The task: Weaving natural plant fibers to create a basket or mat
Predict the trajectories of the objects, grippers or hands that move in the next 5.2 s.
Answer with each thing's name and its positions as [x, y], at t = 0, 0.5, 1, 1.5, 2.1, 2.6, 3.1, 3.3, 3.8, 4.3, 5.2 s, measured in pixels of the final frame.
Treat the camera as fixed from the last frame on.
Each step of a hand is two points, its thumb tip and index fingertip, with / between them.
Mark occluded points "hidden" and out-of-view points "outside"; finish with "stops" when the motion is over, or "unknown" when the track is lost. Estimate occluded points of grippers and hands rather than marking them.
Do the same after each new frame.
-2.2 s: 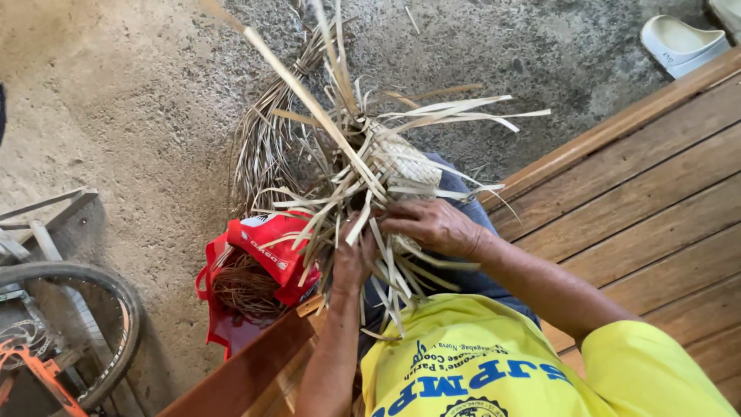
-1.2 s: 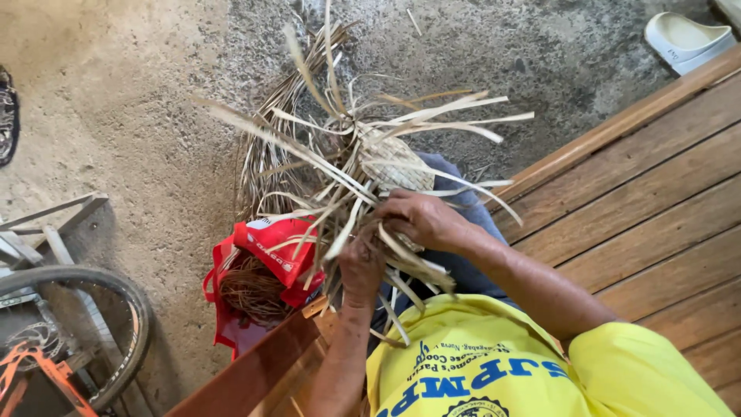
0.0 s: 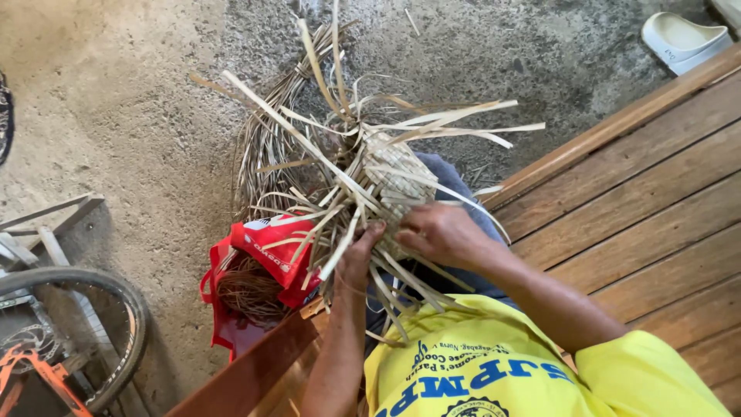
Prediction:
left hand: [388, 221]/[385, 227] [389, 239]/[388, 238] [399, 229]/[396, 243] [397, 230]/[389, 236] [393, 232]/[385, 232] [391, 230]/[389, 233] [395, 232]/[391, 231] [393, 224]/[383, 227] [371, 218]/[376, 227] [372, 240]/[369, 235] [363, 243]/[363, 236]
right hand: [399, 239]/[397, 227] [403, 242]/[405, 246] [468, 279]/[470, 286] [435, 246]/[413, 233] [394, 233]/[396, 220] [393, 222]/[399, 217] [405, 204]/[402, 193] [432, 186]/[423, 186] [392, 234]/[381, 222] [407, 227]/[386, 213] [386, 227]/[375, 221]

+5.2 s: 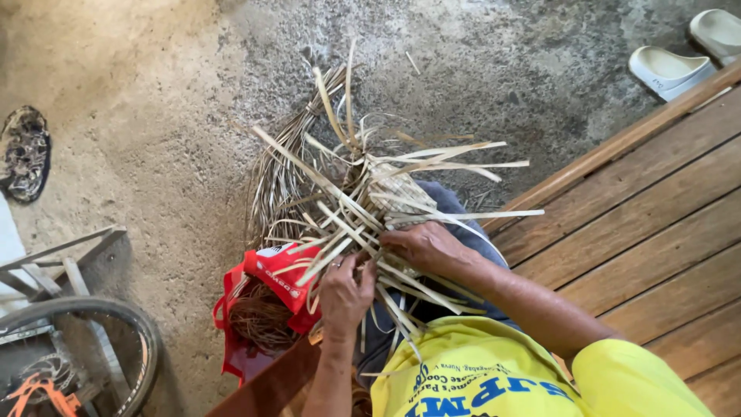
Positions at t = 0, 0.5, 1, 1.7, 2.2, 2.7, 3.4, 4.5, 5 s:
left hand: [367, 267]/[367, 260] [376, 259]/[376, 262] [371, 264]/[377, 253] [378, 261]/[381, 255] [376, 254]/[381, 249] [377, 254]/[379, 251] [375, 250]/[379, 253] [384, 243]/[382, 247] [377, 241]/[378, 251]
right hand: [388, 251]/[379, 245] [407, 255]/[388, 246] [384, 247]/[368, 255] [400, 269]/[375, 263] [393, 264]/[373, 249] [372, 246]/[365, 243] [398, 258]/[381, 251] [384, 234]/[379, 229] [401, 266]/[399, 267]

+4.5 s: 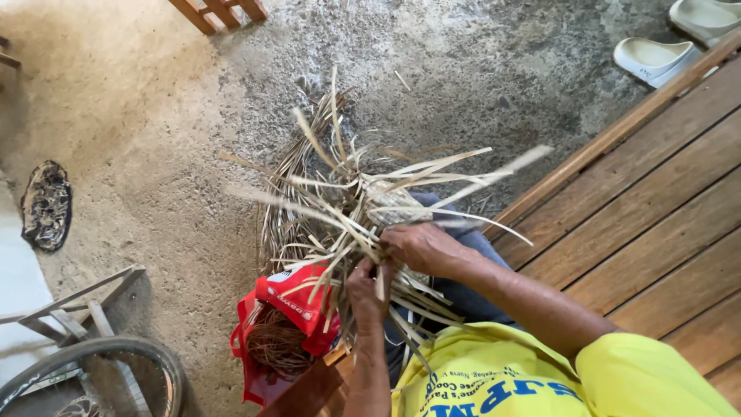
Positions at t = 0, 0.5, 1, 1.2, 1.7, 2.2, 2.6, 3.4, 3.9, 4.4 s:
left hand: [387, 259]/[386, 264] [381, 257]/[383, 268] [391, 266]/[388, 266] [389, 263]/[381, 259] [390, 258]/[381, 259] [381, 255]/[383, 269] [385, 266]/[385, 267] [381, 278]/[387, 267] [386, 269]/[389, 264] [386, 268]/[390, 266]
right hand: [385, 251]/[381, 246] [404, 281]/[403, 282] [393, 257]/[385, 249] [395, 256]/[389, 247] [400, 263]/[401, 255] [404, 260]/[384, 256] [398, 252]/[379, 243] [392, 279]/[377, 273] [406, 283]/[383, 274] [382, 264]/[377, 260]

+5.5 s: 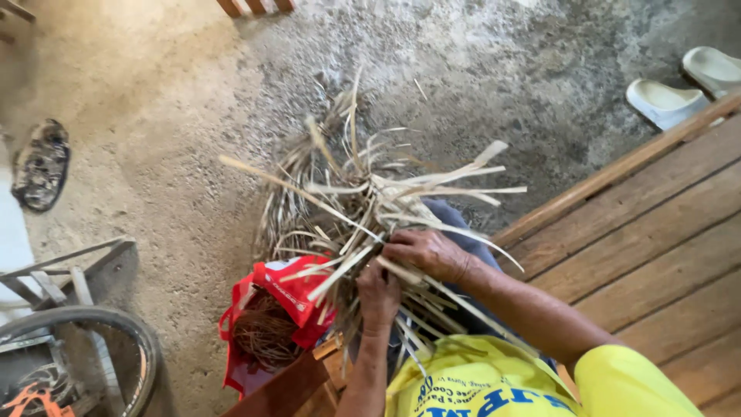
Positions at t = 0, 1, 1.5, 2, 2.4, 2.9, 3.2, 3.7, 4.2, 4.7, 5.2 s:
partly woven palm-leaf basket: [382, 229] [380, 235] [383, 239] [388, 237] [392, 241] [385, 239] stops
left hand: [394, 266]/[393, 264] [388, 261]/[380, 261] [387, 269]/[380, 261] [389, 256]/[384, 267] [398, 257]/[392, 270] [391, 270]/[390, 271] [378, 277]/[381, 271] [387, 273]/[387, 267] [380, 271]/[383, 259] [386, 270]/[388, 264] [390, 271]/[390, 264]
right hand: [392, 260]/[380, 252] [405, 284]/[395, 282] [407, 266]/[389, 251] [404, 300]/[402, 302] [374, 353]/[375, 351] [391, 264]/[384, 260] [389, 269]/[392, 265] [391, 276]/[372, 268] [383, 268]/[371, 260] [380, 276]/[373, 274] [395, 281]/[379, 277]

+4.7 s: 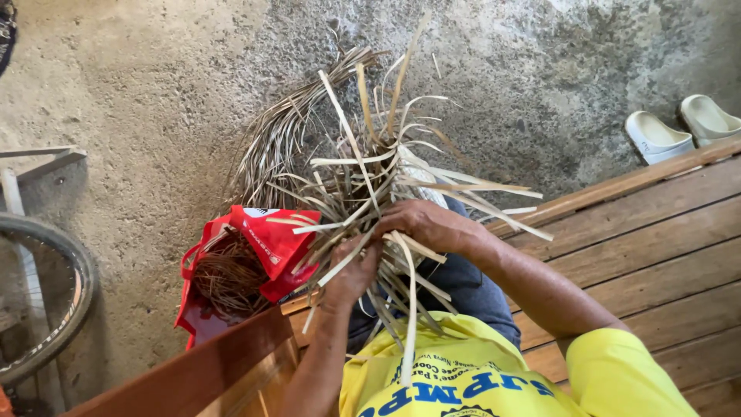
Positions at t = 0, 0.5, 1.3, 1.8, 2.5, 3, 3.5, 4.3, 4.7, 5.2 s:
left hand: [381, 240]/[383, 235] [382, 243]/[383, 236] [384, 240]/[385, 235] [394, 233]/[392, 231] [391, 238]/[383, 243] [394, 231]/[390, 230] [363, 232]/[394, 223] [373, 232]/[370, 231] [387, 230]/[385, 239] [388, 245]/[388, 240]
right hand: [386, 242]/[376, 239] [399, 249]/[381, 243] [390, 234]/[394, 229] [405, 247]/[388, 235] [406, 235]/[418, 232] [404, 252]/[407, 246] [411, 255]/[404, 243] [430, 280]/[425, 281] [401, 232]/[397, 227] [402, 245]/[384, 239]

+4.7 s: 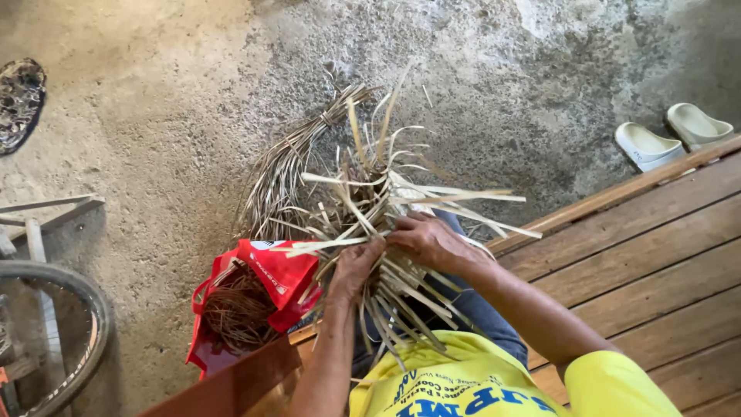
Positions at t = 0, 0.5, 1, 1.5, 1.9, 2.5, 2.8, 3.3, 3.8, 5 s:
left hand: [381, 247]/[381, 257] [382, 260]/[382, 256] [378, 255]/[379, 253] [381, 258]/[380, 251] [377, 258]/[382, 254] [385, 255]/[384, 257] [378, 253]/[379, 250] [383, 246]/[385, 247] [384, 248]/[381, 255] [378, 249]/[379, 233]
right hand: [393, 246]/[389, 242] [394, 257]/[376, 253] [375, 253]/[387, 247] [378, 254]/[392, 247] [387, 273]/[376, 265] [378, 250]/[376, 246] [383, 248]/[389, 244] [398, 256]/[384, 249] [386, 245]/[378, 235] [403, 256]/[396, 253]

